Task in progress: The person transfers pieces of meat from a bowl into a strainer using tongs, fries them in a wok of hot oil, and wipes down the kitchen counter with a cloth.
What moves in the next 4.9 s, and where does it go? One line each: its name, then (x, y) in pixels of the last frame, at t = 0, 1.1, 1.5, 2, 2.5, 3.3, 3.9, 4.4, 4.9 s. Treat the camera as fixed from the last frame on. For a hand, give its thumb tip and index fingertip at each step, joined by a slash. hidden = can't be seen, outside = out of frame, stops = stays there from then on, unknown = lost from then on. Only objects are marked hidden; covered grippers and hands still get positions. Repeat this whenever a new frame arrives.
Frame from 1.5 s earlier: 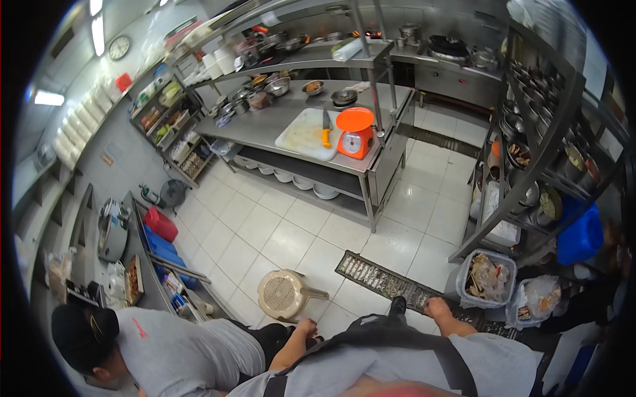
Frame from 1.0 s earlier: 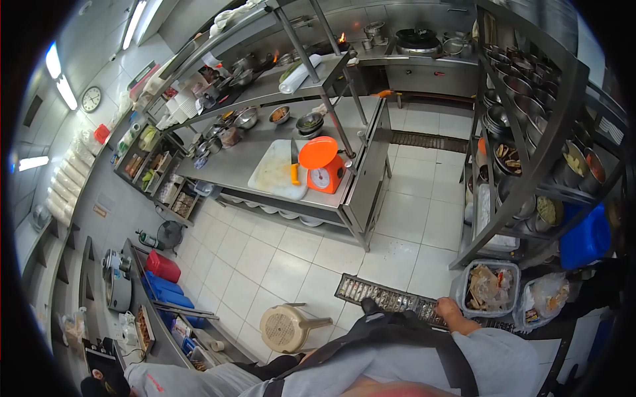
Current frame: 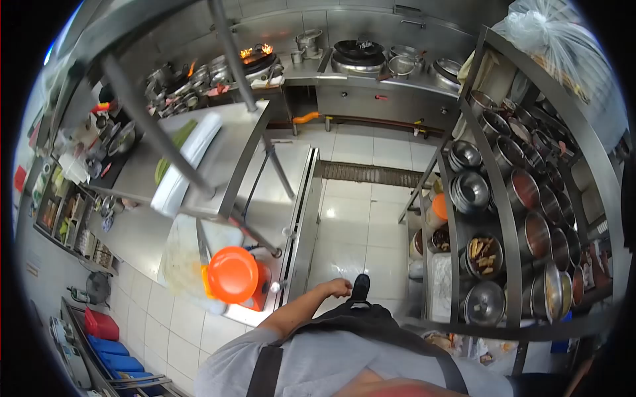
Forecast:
fine mesh skimmer with metal handle: (309, 35) (309, 35) (309, 35) (309, 35) (309, 35) (309, 35) (309, 35) (273, 37) (249, 59)
left hand: (349, 296)/(351, 289) (327, 159)/(326, 157) (311, 145)/(306, 140) (293, 140)/(292, 139) (290, 136)/(289, 137) (258, 122)/(256, 124) (243, 147)/(243, 152) (232, 123)/(232, 126) (222, 158)/(222, 162)
right hand: (406, 348)/(408, 349) (416, 180)/(416, 181) (422, 204)/(423, 206) (370, 115)/(371, 117) (365, 119)/(366, 120) (294, 69)/(296, 71) (294, 37)/(295, 40) (273, 46)/(275, 46) (250, 57)/(252, 58)

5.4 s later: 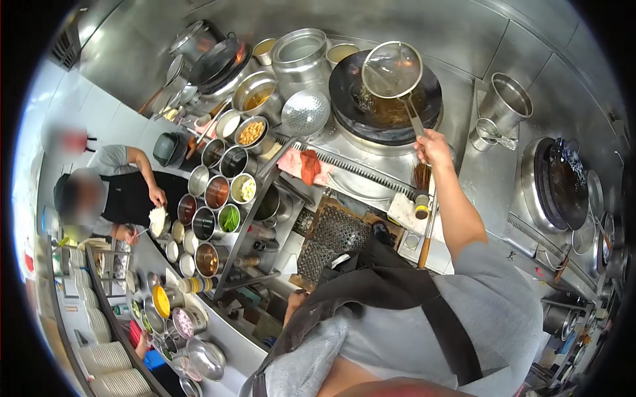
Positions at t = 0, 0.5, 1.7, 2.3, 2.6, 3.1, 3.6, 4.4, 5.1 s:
fine mesh skimmer with metal handle: (393, 69) (412, 82) (418, 82) (377, 83) (414, 50) (385, 79) (378, 90) (389, 74) (456, 96)
left hand: (306, 293)/(306, 292) (305, 287)/(305, 286) (314, 300)/(315, 300) (308, 296)/(307, 295) (299, 265)/(300, 263) (307, 296)/(304, 297) (315, 297)/(315, 297) (307, 299)/(308, 299) (306, 288)/(306, 290)
right hand: (417, 138)/(415, 136) (426, 128)/(425, 127) (447, 145)/(448, 145) (397, 129)/(398, 134) (441, 118)/(441, 110) (404, 130)/(402, 130) (415, 150)/(411, 146) (401, 120)/(400, 120) (474, 137)/(474, 135)

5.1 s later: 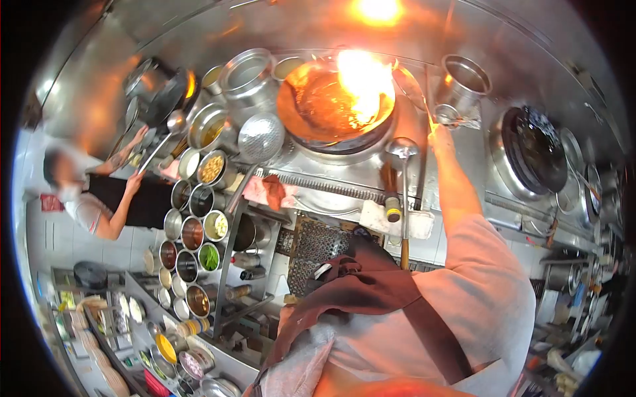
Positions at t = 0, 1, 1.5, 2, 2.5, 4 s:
fine mesh skimmer with metal handle: (408, 88) (468, 70) stops
wire strainer with wooden handle: (568, 195) (568, 195) (568, 195) (568, 195) (569, 193) (344, 172)
left hand: (299, 309)/(300, 311) (310, 317)/(310, 318) (315, 303)/(318, 305) (388, 307)/(384, 306) (406, 286)/(401, 287) (373, 348)/(373, 346)
right hand: (432, 128)/(433, 126) (456, 256)/(460, 257) (515, 255)/(516, 254) (549, 245)/(552, 246) (561, 232)/(560, 238) (440, 208)/(426, 189)

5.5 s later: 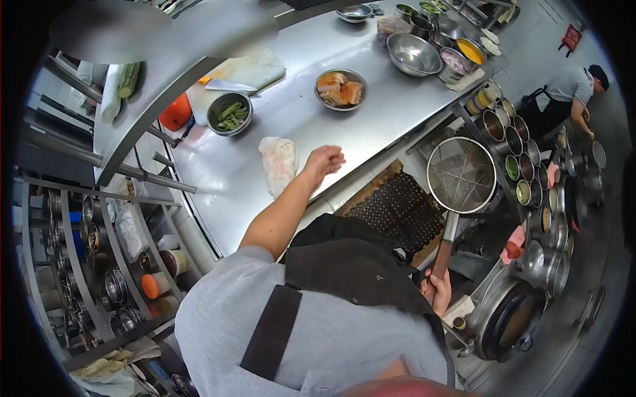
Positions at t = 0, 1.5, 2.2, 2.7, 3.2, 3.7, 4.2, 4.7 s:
wire strainer with wooden handle: (461, 176) (454, 182) (451, 191) (445, 190) (442, 182) (442, 187) (460, 185) (471, 248)
small steel bowl: (340, 90) (344, 127) (344, 125) (343, 125) (344, 126) (343, 125) (369, 136) (444, 201)
pieces of meat: (340, 89) (345, 125) (344, 123) (343, 124) (344, 124) (342, 124) (368, 134) (445, 200)
left hand: (338, 150)/(340, 150) (327, 139)/(326, 136) (337, 144)/(340, 139) (337, 143)/(339, 140) (336, 144)/(338, 138) (336, 143)/(337, 140) (355, 148)/(361, 147) (425, 202)/(427, 204)
right hand: (434, 277)/(438, 263) (420, 276)/(427, 260) (411, 280)/(417, 264) (411, 277)/(417, 263) (413, 275)/(418, 260) (410, 276)/(414, 264) (416, 278)/(426, 263) (413, 317)/(424, 305)

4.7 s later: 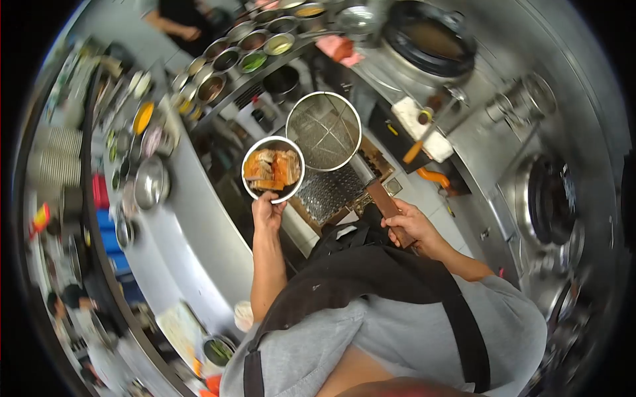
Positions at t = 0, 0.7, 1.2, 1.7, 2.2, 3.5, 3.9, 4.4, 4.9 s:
wire strainer with wooden handle: (324, 131) (457, 79) (455, 72) (462, 75) (452, 79) (441, 58) (434, 59) (422, 50) (416, 47)
small steel bowl: (273, 170) (390, 89) (425, 54) (387, 60) (201, 259) hidden hidden hidden hidden
pieces of meat: (272, 169) (389, 87) (434, 58) (463, 73) (452, 77) (444, 58) (438, 58) (427, 50) (419, 47)
metal tongs: hidden (519, 109) (519, 109) (519, 109) (519, 109) hidden (510, 101) (473, 122) (434, 64)
left hand: (274, 195)/(277, 190) (380, 102)/(381, 102) (416, 63)/(415, 40) (381, 75)/(367, 54) (202, 256)/(208, 251) (422, 104)/(421, 104) (412, 96)/(411, 99) (383, 79)/(386, 82) (368, 72)/(372, 74)
right hand: (390, 223)/(382, 201) (472, 165)/(467, 151) (466, 144)/(460, 137) (475, 144)/(468, 139) (477, 151)/(469, 144) (511, 117)/(512, 115) (507, 113)/(507, 117) (471, 146)/(474, 147) (438, 94)/(443, 96)

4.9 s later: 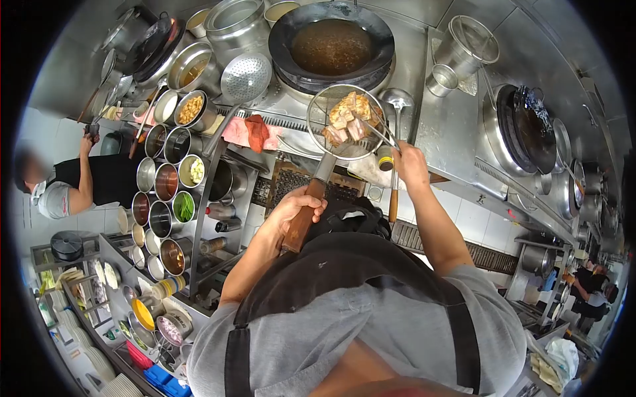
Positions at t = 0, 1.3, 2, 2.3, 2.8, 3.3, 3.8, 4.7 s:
metal tongs: (380, 133) (381, 153) (392, 144) (392, 137) (396, 128) (391, 132) (391, 147) (390, 115)
left hand: (318, 203)/(321, 195) (318, 207)/(323, 197) (317, 212)/(323, 203) (313, 213)/(319, 202) (312, 211)/(317, 202) (315, 214)/(320, 204) (313, 213)/(319, 202) (315, 218)/(320, 208)
right hand: (394, 152)/(399, 147) (398, 171)/(400, 166) (412, 163)/(417, 157) (418, 154)/(419, 152) (421, 147)/(422, 142) (414, 145)/(417, 143) (417, 164)/(419, 159) (410, 129)/(413, 122)

